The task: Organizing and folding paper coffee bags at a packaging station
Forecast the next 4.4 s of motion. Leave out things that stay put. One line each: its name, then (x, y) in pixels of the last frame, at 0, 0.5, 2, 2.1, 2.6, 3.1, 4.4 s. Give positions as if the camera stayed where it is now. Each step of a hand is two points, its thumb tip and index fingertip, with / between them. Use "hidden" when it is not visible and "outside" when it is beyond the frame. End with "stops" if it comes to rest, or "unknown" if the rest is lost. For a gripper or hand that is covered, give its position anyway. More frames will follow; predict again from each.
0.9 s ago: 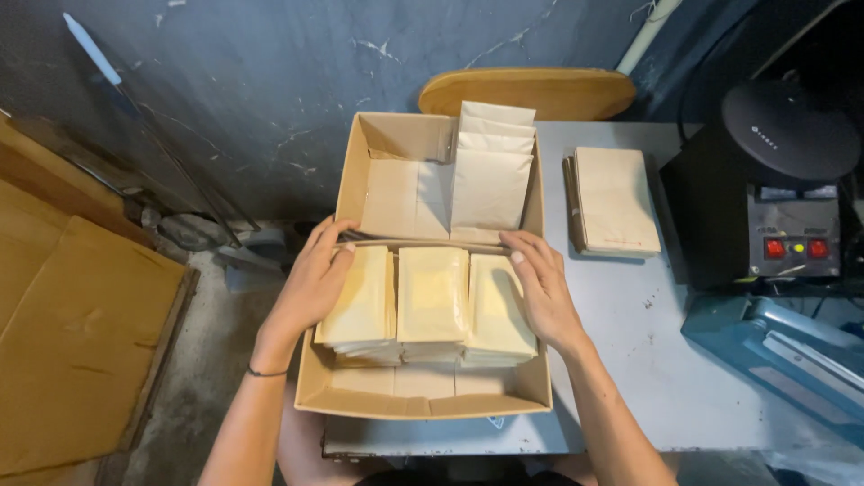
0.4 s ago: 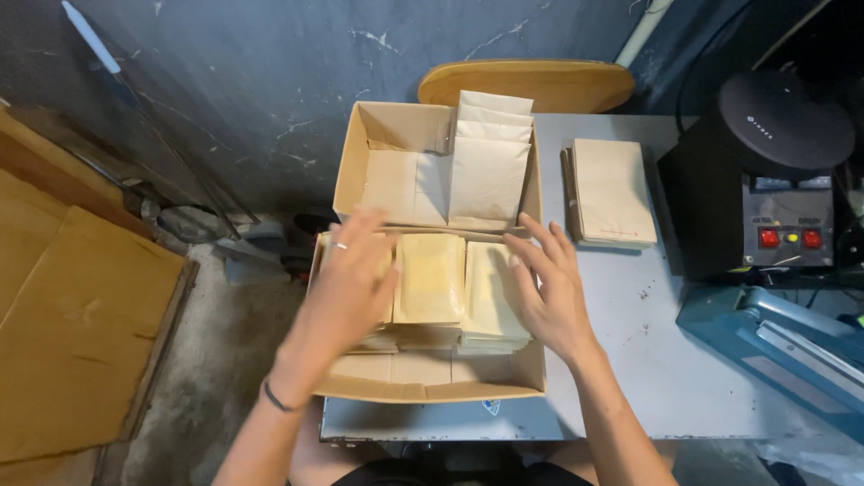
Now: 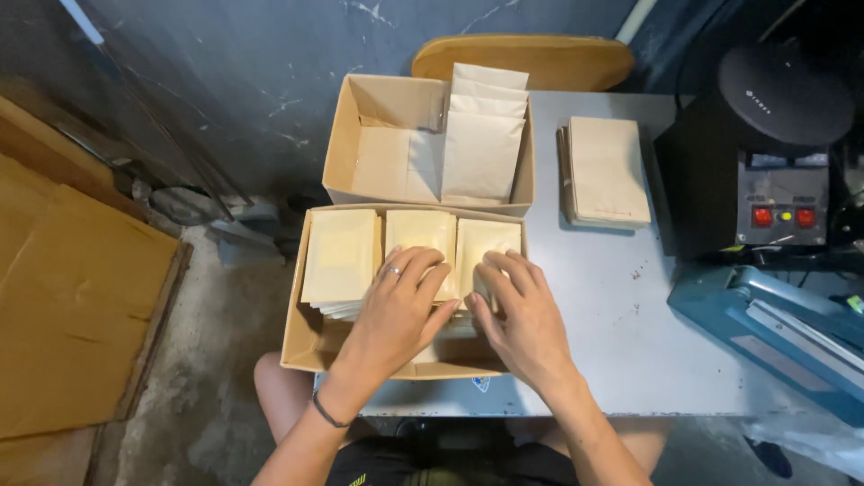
yellow coffee sachet: (486, 254) (498, 264) (586, 280) (584, 276) (584, 276) (584, 276) hidden
yellow coffee sachet: hidden hidden (502, 266) (502, 266) (511, 270) (565, 272) hidden
yellow coffee sachet: hidden hidden hidden hidden hidden (507, 270) (572, 283)
left hand: (458, 305)/(452, 267) (474, 323)/(465, 274) (519, 325)/(503, 254) (518, 322)/(503, 255) (496, 302)/(524, 263) (530, 330)/(521, 265) (525, 320)/(514, 259)
right hand: (471, 296)/(477, 269) (496, 288)/(520, 271) (560, 307)/(579, 301) (563, 303)/(576, 302) (561, 275)/(537, 291) (585, 273)/(578, 268) (603, 278)/(596, 275)

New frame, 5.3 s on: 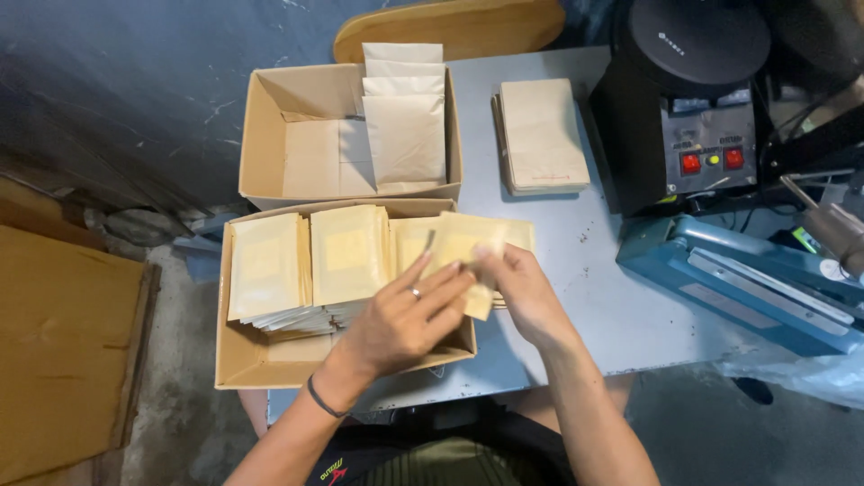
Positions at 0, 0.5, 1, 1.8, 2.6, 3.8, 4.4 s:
yellow coffee sachet: (462, 261) (509, 260) (504, 259) hidden hidden hidden hidden
yellow coffee sachet: (410, 246) (410, 246) (425, 253) (507, 259) hidden hidden hidden
stack of yellow coffee sachets: (513, 243) (513, 243) (513, 243) (507, 263) (500, 255) (551, 284) (561, 280)
left hand: (470, 313)/(467, 302) (452, 307)/(429, 256) (434, 290)/(427, 282) (473, 320)/(471, 290) (469, 336)/(474, 291) (550, 326)/(488, 266) (504, 288)/(511, 265)
right hand: (473, 242)/(462, 266) (510, 265)/(542, 233) (509, 254)/(519, 250) (508, 258)/(536, 232) (485, 267)/(537, 252) (560, 308)/(560, 263) (536, 301)/(572, 276)

